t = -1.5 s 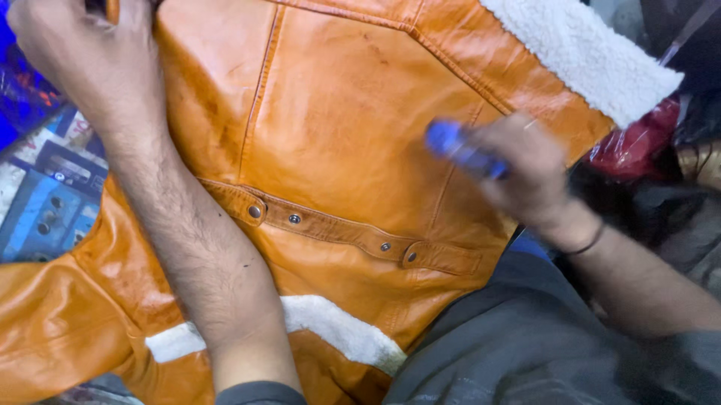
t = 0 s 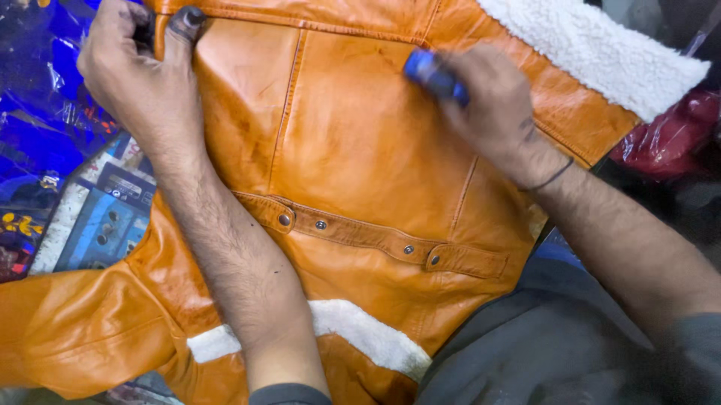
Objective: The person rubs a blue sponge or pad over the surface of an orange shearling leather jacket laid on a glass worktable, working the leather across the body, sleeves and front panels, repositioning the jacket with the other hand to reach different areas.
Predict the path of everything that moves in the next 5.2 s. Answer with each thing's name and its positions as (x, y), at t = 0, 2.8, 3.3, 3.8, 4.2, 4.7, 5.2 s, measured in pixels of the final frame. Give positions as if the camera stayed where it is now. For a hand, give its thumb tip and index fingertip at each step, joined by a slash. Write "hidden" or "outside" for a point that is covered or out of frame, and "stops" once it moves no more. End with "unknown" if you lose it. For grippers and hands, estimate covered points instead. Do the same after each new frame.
blue sponge pad: (435, 77) (332, 75) (511, 114) (484, 167) (473, 103) (321, 199) (319, 206)
right hand: (436, 108)/(430, 81) (362, 97)/(343, 100) (519, 155)/(486, 151) (520, 158)/(499, 149) (477, 107)/(472, 78) (333, 199)/(307, 202) (332, 204)/(314, 208)

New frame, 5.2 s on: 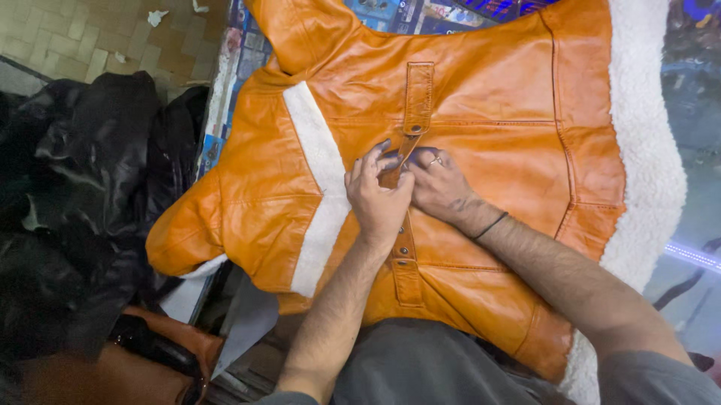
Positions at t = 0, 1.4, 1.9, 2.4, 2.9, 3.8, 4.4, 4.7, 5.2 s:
orange shearling leather jacket: (400, 189) (398, 191) (404, 200) (405, 209) (407, 213) (411, 198) (412, 187) (409, 174) (402, 176)
blue sponge pad: (415, 159) (419, 232) (429, 236) (427, 247) (454, 254) (447, 173) (452, 140) (440, 140) (432, 142)
left hand: (404, 173)/(385, 145) (311, 186)/(356, 146) (350, 240)/(377, 201) (375, 293)/(370, 247) (370, 306)/(370, 265) (360, 279)/(372, 243) (352, 209)/(378, 178) (350, 116)/(378, 100) (331, 96)/(375, 93)
right hand: (418, 169)/(413, 156) (424, 225)/(416, 216) (432, 231)/(419, 212) (424, 251)/(413, 232) (447, 267)/(430, 257) (443, 213)/(431, 204) (440, 176)/(436, 157) (432, 167)/(426, 150) (435, 161)/(431, 147)

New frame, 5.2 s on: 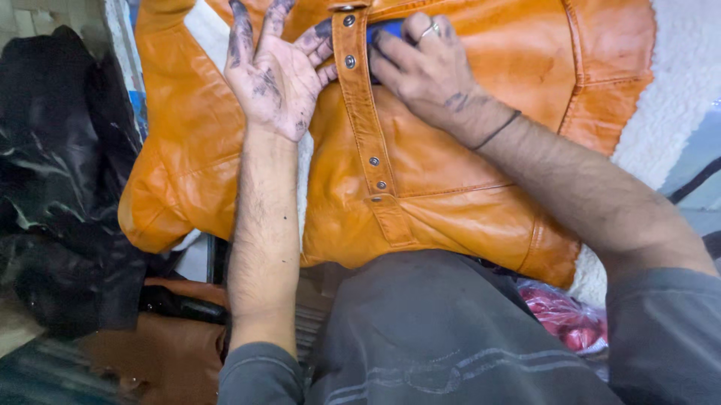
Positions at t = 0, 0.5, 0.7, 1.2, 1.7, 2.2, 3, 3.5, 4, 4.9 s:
orange shearling leather jacket: (358, 99) (374, 105) (384, 91) (460, 73) (430, 94) (435, 97) (437, 94) (474, 91) (488, 94) (467, 131)
blue sponge pad: (386, 43) (705, 102) (672, 68) outside outside outside outside outside outside (520, 123)
left hand: (231, 11)/outside (201, 145)/(174, 138) (185, 76)/(150, 64) outside (417, 73)/(417, 29) (438, 93)/(427, 36) (431, 83)/(421, 27) (491, 181)/(456, 124) (484, 177)/(480, 127) (439, 70)/(467, 70)
right hand: (396, 68)/(386, 51) (713, 95)/outside (685, 61)/(705, 46) outside outside outside outside outside outside (519, 143)/(563, 104)

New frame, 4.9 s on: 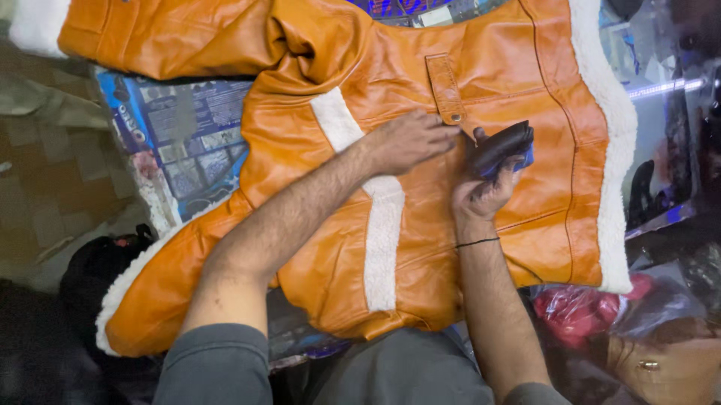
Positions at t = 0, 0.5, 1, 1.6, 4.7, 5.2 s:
blue sponge pad: (502, 152) (446, 193) (452, 193) (445, 163) (414, 155) (410, 132)
left hand: (428, 147)/(445, 139) (429, 127)/(447, 128) (422, 121)/(437, 116) (417, 99)/(418, 69) (449, 113)/(439, 109) (363, 88)/(389, 74)
right hand: (515, 160)/(518, 132) (455, 202)/(458, 189) (441, 191)/(459, 186) (437, 161)/(457, 154) (420, 160)/(427, 153) (417, 139)/(424, 123)

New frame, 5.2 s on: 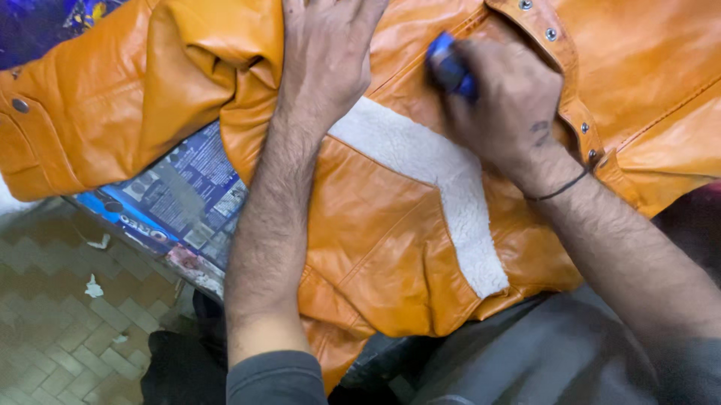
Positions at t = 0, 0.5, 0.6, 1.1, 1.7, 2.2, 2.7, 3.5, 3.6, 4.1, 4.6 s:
orange shearling leather jacket: (558, 70) (540, 57) (557, 66) (549, 70) (490, 50) (494, 28) (518, 15) (530, 45) (528, 50) (527, 52) (522, 45)
blue sponge pad: (451, 66) (477, 53) (457, 71) (446, 47) (469, 20) (381, 66) (373, 53) (456, 54) (449, 81) (413, 87) (440, 115)
left hand: (357, 30)/outside (363, 41)/(388, 1) (380, 70)/(403, 29) (415, 141)/(394, 135) (366, 100)/(362, 112) (373, 110)/(371, 118) (387, 106)/(385, 115) (411, 117)/(405, 131) (407, 124)/(404, 133) (404, 133)/(398, 137) (409, 133)/(401, 134)
right hand: (464, 70)/(469, 43) (482, 68)/(482, 45) (471, 75)/(475, 57) (454, 57)/(455, 32) (460, 39)/outside (397, 58)/(372, 54) (379, 60)/(372, 45) (471, 47)/(450, 49) (466, 64)/(444, 70) (427, 88)/(403, 92) (459, 105)/(428, 111)

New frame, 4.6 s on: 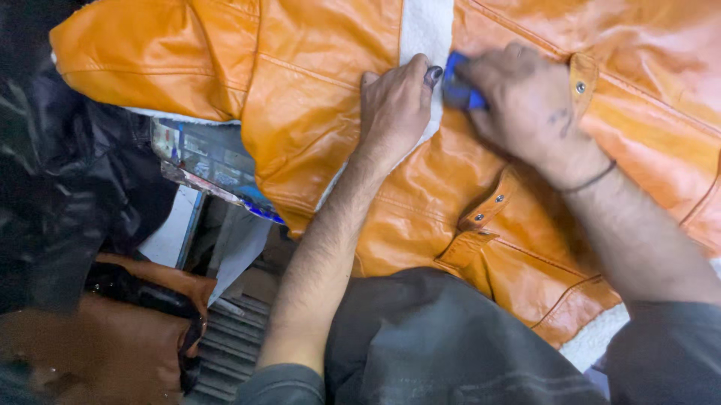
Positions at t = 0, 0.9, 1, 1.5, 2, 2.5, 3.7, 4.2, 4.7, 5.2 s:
orange shearling leather jacket: (541, 129) (541, 141) (546, 150) (536, 155) (524, 154) (533, 151) (532, 155) stops
blue sponge pad: (463, 82) (579, 75) (592, 102) (525, 160) (493, 149) (499, 157) (466, 130) (460, 144) (469, 179) (430, 164)
left hand: (429, 80)/(424, 74) (461, 111)/(436, 101) (458, 123)/(435, 110) (431, 117)/(428, 110) (418, 125)/(414, 113) (429, 124)/(423, 114) (421, 123)/(416, 112) (423, 123)/(420, 111) (401, 155)/(394, 144) (398, 140)/(392, 133)
right hand: (478, 95)/(462, 67) (569, 89)/(583, 73) (581, 114)/(601, 110) (512, 162)/(532, 160) (478, 146)/(497, 142) (496, 171)/(513, 163) (468, 154)/(471, 130) (465, 155)/(473, 138) (461, 186)/(483, 179) (431, 175)/(439, 154)

